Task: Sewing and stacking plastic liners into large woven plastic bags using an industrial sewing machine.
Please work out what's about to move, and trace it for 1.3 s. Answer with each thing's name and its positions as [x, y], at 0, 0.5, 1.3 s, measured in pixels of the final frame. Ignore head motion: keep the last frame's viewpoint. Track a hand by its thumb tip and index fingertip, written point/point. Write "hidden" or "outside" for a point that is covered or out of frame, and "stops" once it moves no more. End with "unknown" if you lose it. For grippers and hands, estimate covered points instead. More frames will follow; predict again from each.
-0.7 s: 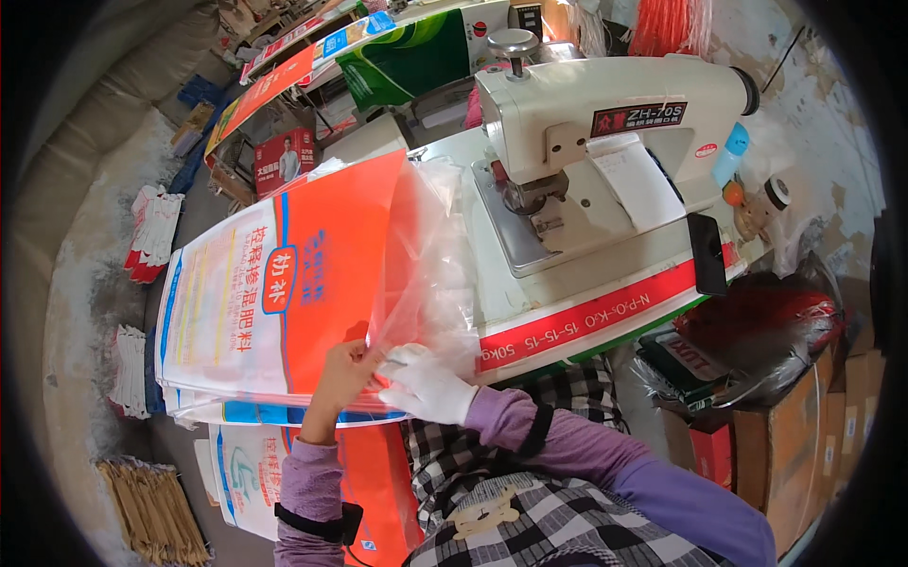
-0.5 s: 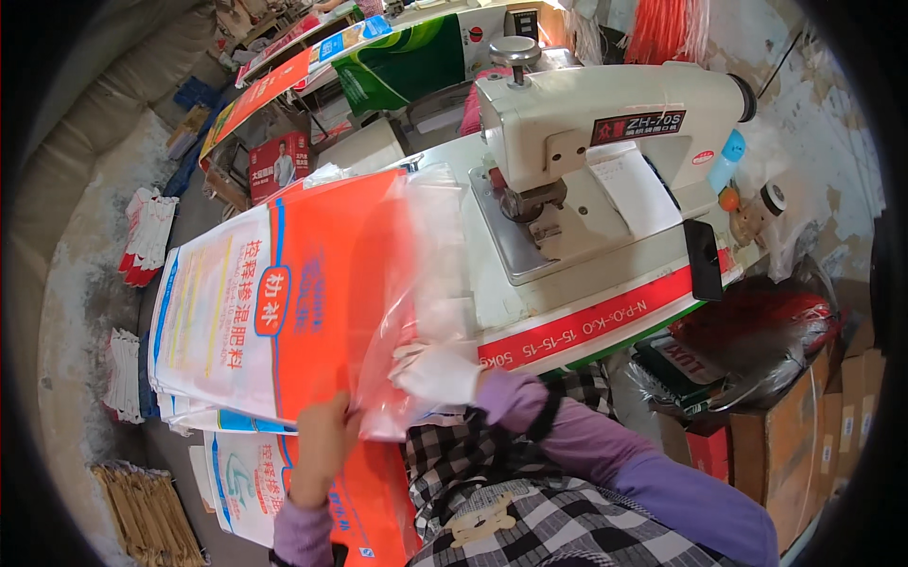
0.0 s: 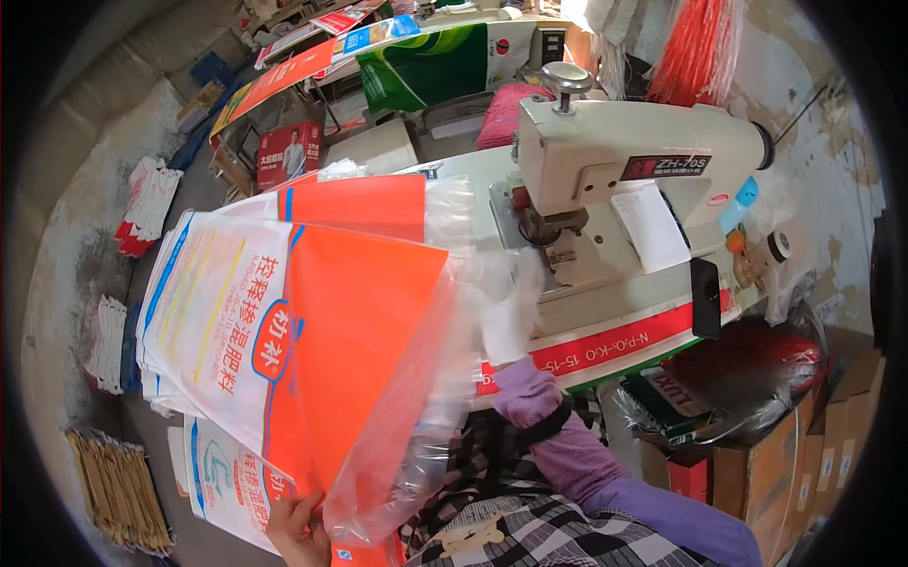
orange and white woven bag with clear plastic liner: [295, 346] [289, 360] [274, 343]
left hand: [314, 506]/[315, 495] [328, 528]/[328, 516] [376, 245]/[380, 238]
right hand: [475, 278]/[500, 255] [439, 285]/[429, 270] [487, 394]/[487, 374]

